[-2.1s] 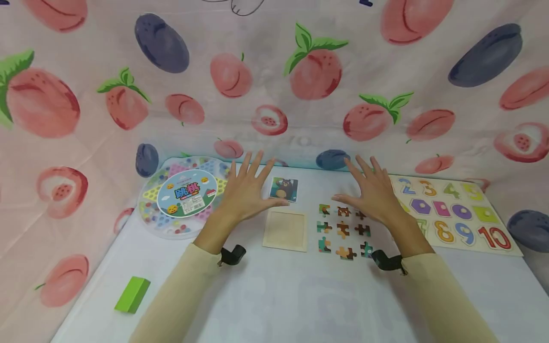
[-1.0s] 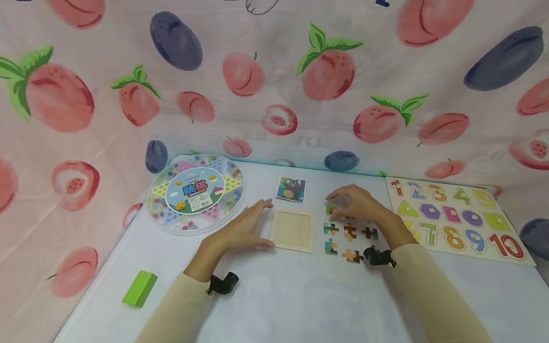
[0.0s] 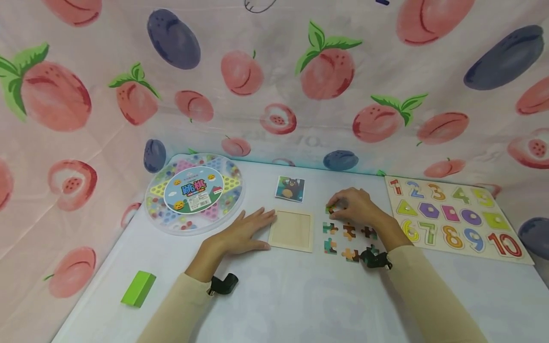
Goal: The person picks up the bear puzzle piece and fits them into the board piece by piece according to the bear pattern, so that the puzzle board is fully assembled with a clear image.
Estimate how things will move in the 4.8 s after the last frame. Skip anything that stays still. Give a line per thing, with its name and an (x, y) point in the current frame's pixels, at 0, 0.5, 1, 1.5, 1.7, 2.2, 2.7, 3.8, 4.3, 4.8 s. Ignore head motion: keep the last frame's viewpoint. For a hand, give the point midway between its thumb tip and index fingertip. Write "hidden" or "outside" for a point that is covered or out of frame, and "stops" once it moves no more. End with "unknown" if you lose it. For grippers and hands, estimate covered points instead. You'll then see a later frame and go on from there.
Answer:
green corner jigsaw piece: (330, 210) (330, 209) (327, 204) (306, 202) (299, 206) (285, 216) stops
right hand: (329, 211) (330, 212) (326, 206) (309, 204) (301, 208) (288, 216) (283, 216) (283, 217) (284, 218) (290, 212)

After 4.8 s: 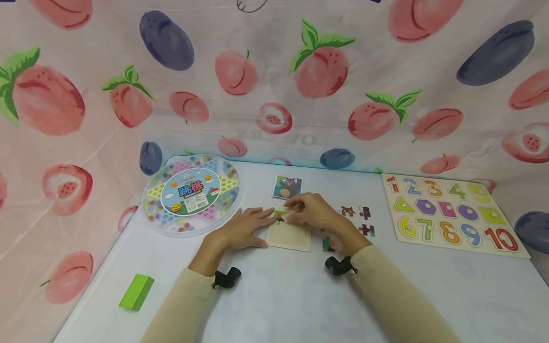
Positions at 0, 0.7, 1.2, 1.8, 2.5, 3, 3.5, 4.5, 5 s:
brown bear-face jigsaw piece: (347, 211) (347, 211) (347, 211) (346, 210) (346, 210) (346, 212) (343, 206) (310, 208) (292, 213)
right hand: (287, 211) (337, 196) (347, 207) (348, 212) (349, 213) (348, 214) (347, 208) (310, 211) (292, 214)

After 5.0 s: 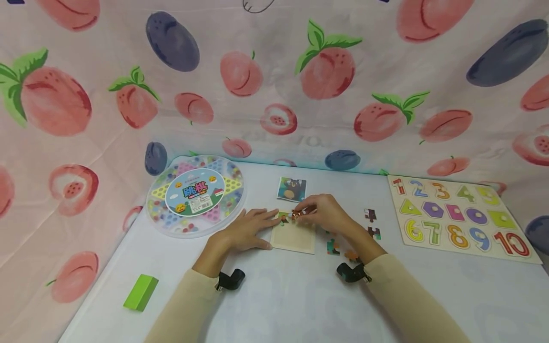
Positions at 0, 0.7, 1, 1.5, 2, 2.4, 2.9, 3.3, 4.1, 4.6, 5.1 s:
right hand: (297, 215) (295, 219) (296, 219) (295, 221) (295, 222) (295, 221) (295, 220) (296, 220) (356, 203) (369, 213) (370, 216)

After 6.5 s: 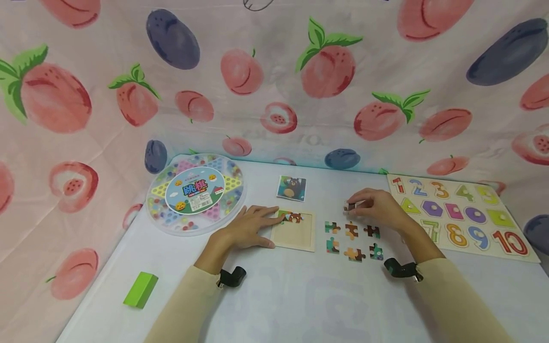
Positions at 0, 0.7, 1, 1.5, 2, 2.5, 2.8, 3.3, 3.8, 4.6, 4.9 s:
dark corner jigsaw piece: (349, 207) (314, 210) (308, 216) stops
right hand: (350, 208) (313, 213) (308, 217) (304, 220) (305, 222) (305, 222) (305, 222) (306, 223) (319, 214) (333, 228) (333, 229)

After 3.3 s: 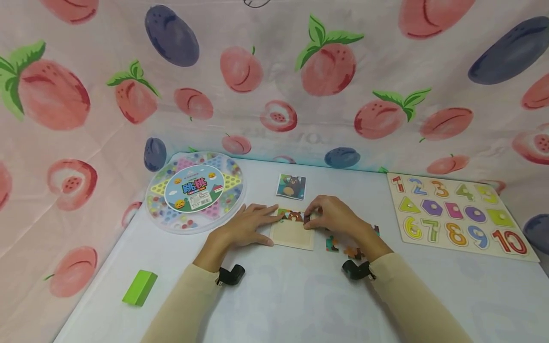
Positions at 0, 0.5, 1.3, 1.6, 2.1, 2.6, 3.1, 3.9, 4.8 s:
teal edge jigsaw piece: (330, 226) (330, 226) (330, 226) (330, 225) (330, 225) (316, 219) (291, 223) (279, 222) (280, 223)
right hand: (305, 221) (319, 213) (332, 227) (332, 228) (332, 227) (320, 220) (296, 222) (283, 225) (284, 225)

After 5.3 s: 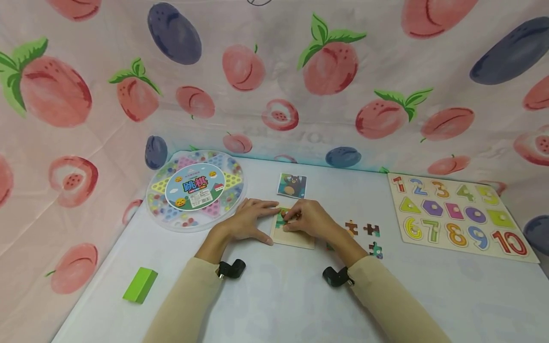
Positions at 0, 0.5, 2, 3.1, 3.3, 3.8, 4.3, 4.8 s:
orange and brown jigsaw piece: (352, 228) (352, 228) (352, 228) (352, 228) (352, 228) (351, 229) (346, 216) (324, 211)
right hand: (285, 225) (284, 224) (352, 227) (350, 230) (350, 230) (349, 231) (344, 215) (323, 211)

